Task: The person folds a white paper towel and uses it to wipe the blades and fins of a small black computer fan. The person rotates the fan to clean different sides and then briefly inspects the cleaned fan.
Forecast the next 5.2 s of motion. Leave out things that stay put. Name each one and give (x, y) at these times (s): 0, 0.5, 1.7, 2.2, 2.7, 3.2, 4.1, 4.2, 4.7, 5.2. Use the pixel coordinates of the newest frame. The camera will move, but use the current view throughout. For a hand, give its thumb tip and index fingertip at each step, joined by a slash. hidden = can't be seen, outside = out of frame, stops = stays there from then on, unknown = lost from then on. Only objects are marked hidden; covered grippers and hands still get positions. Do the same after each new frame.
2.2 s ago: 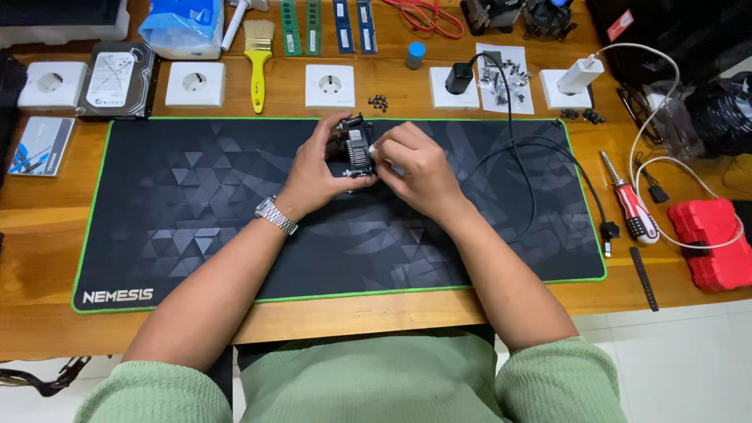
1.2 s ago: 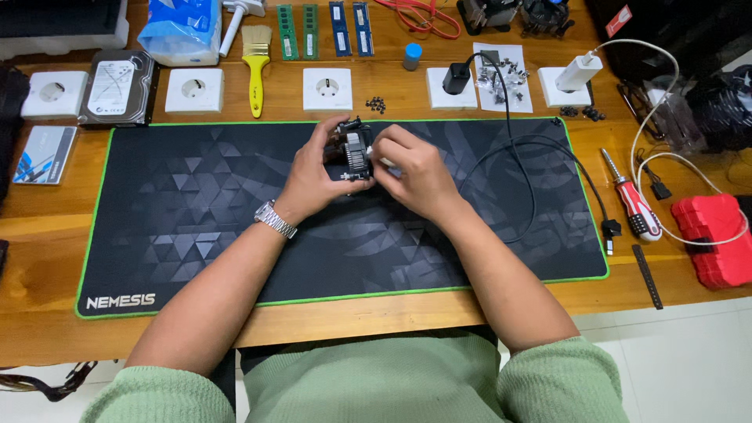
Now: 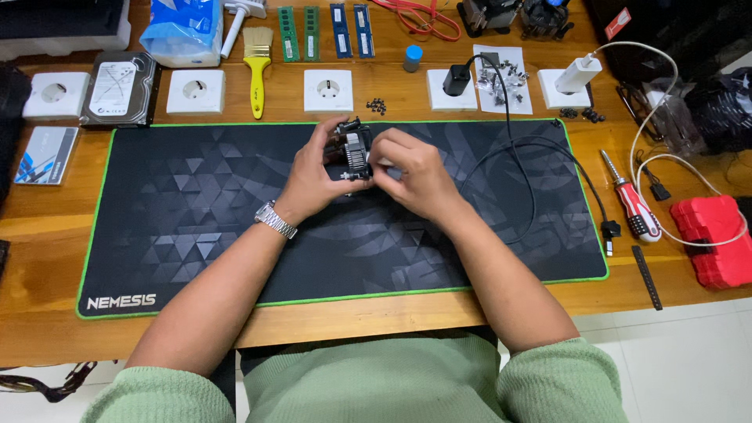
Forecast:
folded white paper towel: (378, 166) (377, 150) (378, 151) (383, 174) (383, 162) (382, 153) (389, 146) (381, 154) stops
right hand: (371, 163)/(373, 166) (377, 154)/(379, 160) (377, 153)/(378, 159) (371, 169)/(377, 174) (374, 160)/(374, 166) (378, 154)/(379, 159) (387, 148)/(383, 149) (378, 154)/(375, 155) stops

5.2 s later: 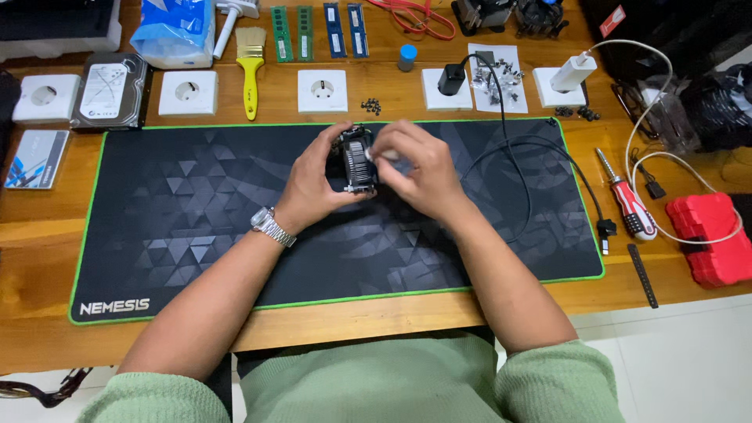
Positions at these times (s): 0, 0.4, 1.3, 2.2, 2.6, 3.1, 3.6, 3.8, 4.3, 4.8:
black CPU cooler fan with heatsink: (357, 160) (361, 169) (368, 166) (346, 149) (382, 28) (406, 30) (396, 35) (394, 36) (387, 32) (382, 29)
folded white paper towel: (378, 154) (387, 164) (427, 122) (448, 120) (466, 118) (492, 90) (480, 77) (477, 73) (473, 67) (464, 47)
left hand: (371, 194)/(351, 121) (377, 201)/(364, 128) (381, 202)/(358, 130) (367, 176)/(334, 118) (396, 73)/outside (416, 88)/outside (411, 87)/outside (408, 83)/outside (405, 82)/outside (416, 72)/outside
right hand: (376, 155)/(372, 158) (376, 159)/(372, 161) (423, 121)/(439, 114) (346, 178)/(361, 147) (393, 89)/(425, 59) (411, 87)/(450, 52) (407, 65)/(434, 44) (408, 62)/(428, 40) (409, 54)/(425, 33) (403, 81)/(417, 23)

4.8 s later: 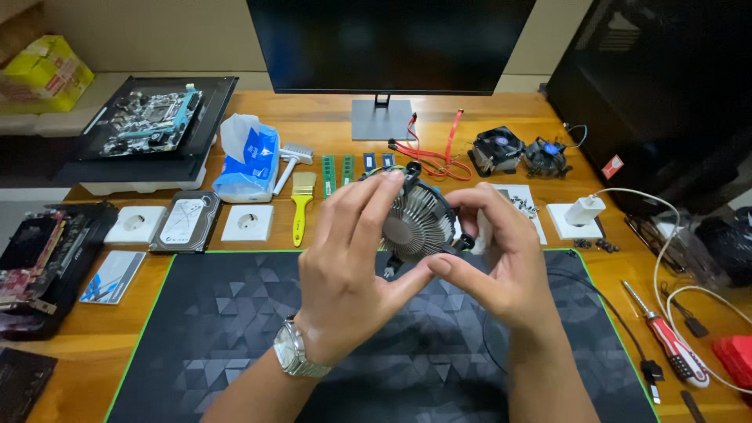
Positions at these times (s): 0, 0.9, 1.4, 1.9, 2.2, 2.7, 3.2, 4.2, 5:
black CPU cooler fan with heatsink: (417, 220) (417, 219) (419, 212) (421, 210) (423, 210) (430, 209) (433, 209) (428, 221) (416, 223)
folded white paper towel: (482, 233) (484, 238) (490, 224) (487, 222) (488, 220) (486, 217) hidden hidden (524, 193)
left hand: (444, 250)/(400, 179) (441, 254)/(393, 189) (443, 245)/(408, 181) (432, 236)/(405, 178) (434, 238)/(406, 178) (426, 234)/(402, 184) (392, 212)/(387, 181) (393, 222)/(392, 193) (377, 212)/(376, 201)
right hand: (434, 256)/(443, 211) (424, 261)/(444, 211) (446, 232)/(451, 202) (445, 225)/(449, 198) (447, 226)/(446, 198) (472, 201)/(461, 185) (479, 205)/(466, 183) (449, 236)/(449, 200) (577, 191)/(538, 153)

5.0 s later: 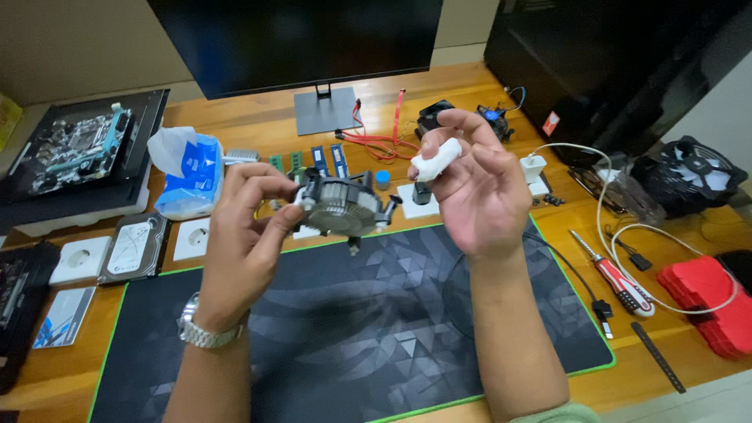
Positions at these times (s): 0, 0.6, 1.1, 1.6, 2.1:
black CPU cooler fan with heatsink: (343, 207) (346, 238) (341, 263) (341, 272) (340, 272)
folded white paper towel: (436, 161) (492, 148) (495, 151) (473, 156) (462, 158)
left hand: (300, 203)/(299, 192) (306, 225)/(310, 215) (334, 254)/(321, 242) (336, 261)/(322, 253) (343, 258)/(336, 245)
right hand: (480, 150)/(444, 120) (507, 146)/(496, 126) (515, 143)/(517, 149) (495, 147)/(500, 147) (485, 148)/(486, 141)

